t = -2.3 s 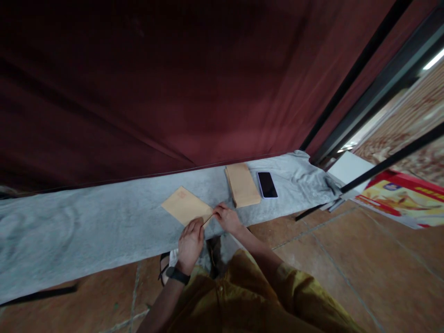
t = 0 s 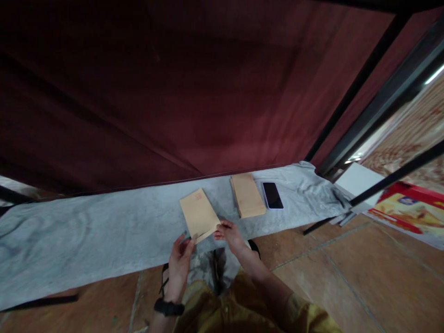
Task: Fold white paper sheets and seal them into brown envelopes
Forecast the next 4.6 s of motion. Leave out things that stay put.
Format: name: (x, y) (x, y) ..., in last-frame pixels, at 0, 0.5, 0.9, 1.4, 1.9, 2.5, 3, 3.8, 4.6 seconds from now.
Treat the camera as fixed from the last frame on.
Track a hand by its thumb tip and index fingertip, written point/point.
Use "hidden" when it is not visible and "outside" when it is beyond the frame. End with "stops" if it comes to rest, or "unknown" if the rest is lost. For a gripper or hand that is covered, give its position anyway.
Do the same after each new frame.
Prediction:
brown envelope: (199, 215) (200, 212) (197, 213) (199, 203) (199, 203) (196, 205) (198, 213) (200, 209) (200, 200)
left hand: (193, 240)/(186, 235) (201, 235)/(195, 233) (198, 234)/(193, 233) (193, 218)/(195, 219) (209, 231)/(207, 230) (188, 215)/(199, 216) (203, 231)/(199, 224) (203, 232)/(200, 224) (198, 224)/(199, 223)
right hand: (214, 225)/(218, 226) (212, 227)/(214, 230) (206, 240)/(202, 229) (213, 221)/(207, 215) (211, 222)/(208, 223) (212, 226)/(204, 213) (212, 236)/(208, 225) (211, 234)/(205, 227) (214, 217)/(210, 220)

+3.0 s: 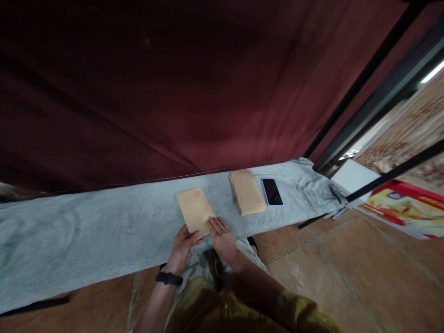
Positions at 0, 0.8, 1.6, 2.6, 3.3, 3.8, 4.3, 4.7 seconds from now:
brown envelope: (196, 211) (199, 208) (199, 199) (187, 205) (189, 206) (196, 205) (203, 197) (244, 179)
left hand: (202, 230)/(197, 223) (203, 231)/(199, 222) (198, 223)/(199, 222) (193, 230)/(187, 219) (193, 232)/(189, 220) (196, 231)/(192, 218) (206, 218)/(202, 209) (244, 198)/(239, 190)
right hand: (211, 234)/(207, 223) (210, 233)/(204, 225) (215, 215)/(210, 219) unknown

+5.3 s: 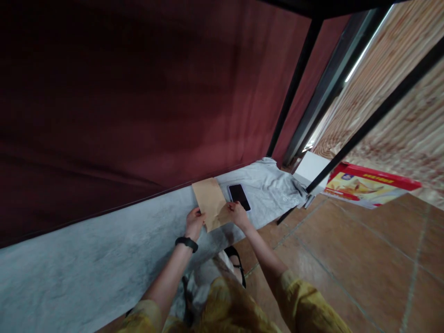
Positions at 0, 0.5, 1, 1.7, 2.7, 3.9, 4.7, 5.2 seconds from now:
left hand: (209, 213)/(205, 209) (209, 217)/(206, 213) (208, 220)/(205, 216) (211, 221)/(205, 218) unknown
right hand: (230, 208)/(226, 212) (229, 210)/(226, 212) (231, 216)/(228, 216) (230, 220)/(227, 212) (231, 218)/(227, 213) (230, 219)/(225, 210) (217, 223)/(216, 212) (222, 219)/(216, 209)

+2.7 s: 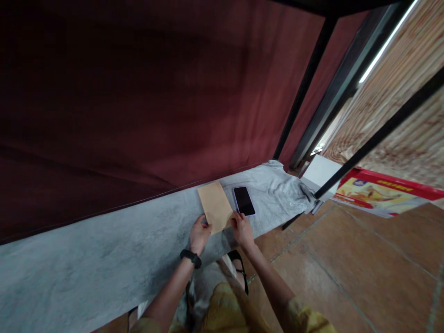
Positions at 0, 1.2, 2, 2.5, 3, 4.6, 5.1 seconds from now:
right hand: (235, 221)/(231, 216) (234, 222)/(230, 212) (221, 226)/(220, 214) (226, 222)/(220, 211) (212, 186)/(209, 184) unknown

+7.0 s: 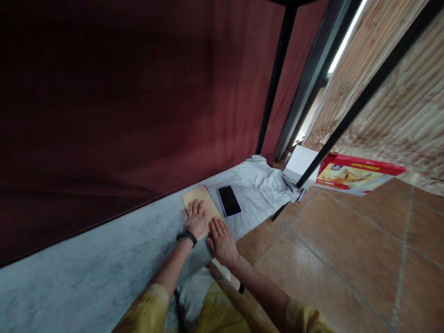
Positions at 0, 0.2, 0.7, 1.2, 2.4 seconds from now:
smartphone in lavender case: (230, 201) (230, 201) (230, 201) (228, 198) (172, 274)
left hand: (205, 212)/(202, 202) (202, 212)/(198, 201) (178, 244)/(178, 235) (176, 271)/(177, 260) (155, 280)/(174, 266)
right hand: (207, 240)/(210, 224) (217, 228)/(220, 212) (221, 217)/(220, 205) (220, 208)/(235, 196) (173, 290)/(176, 260)

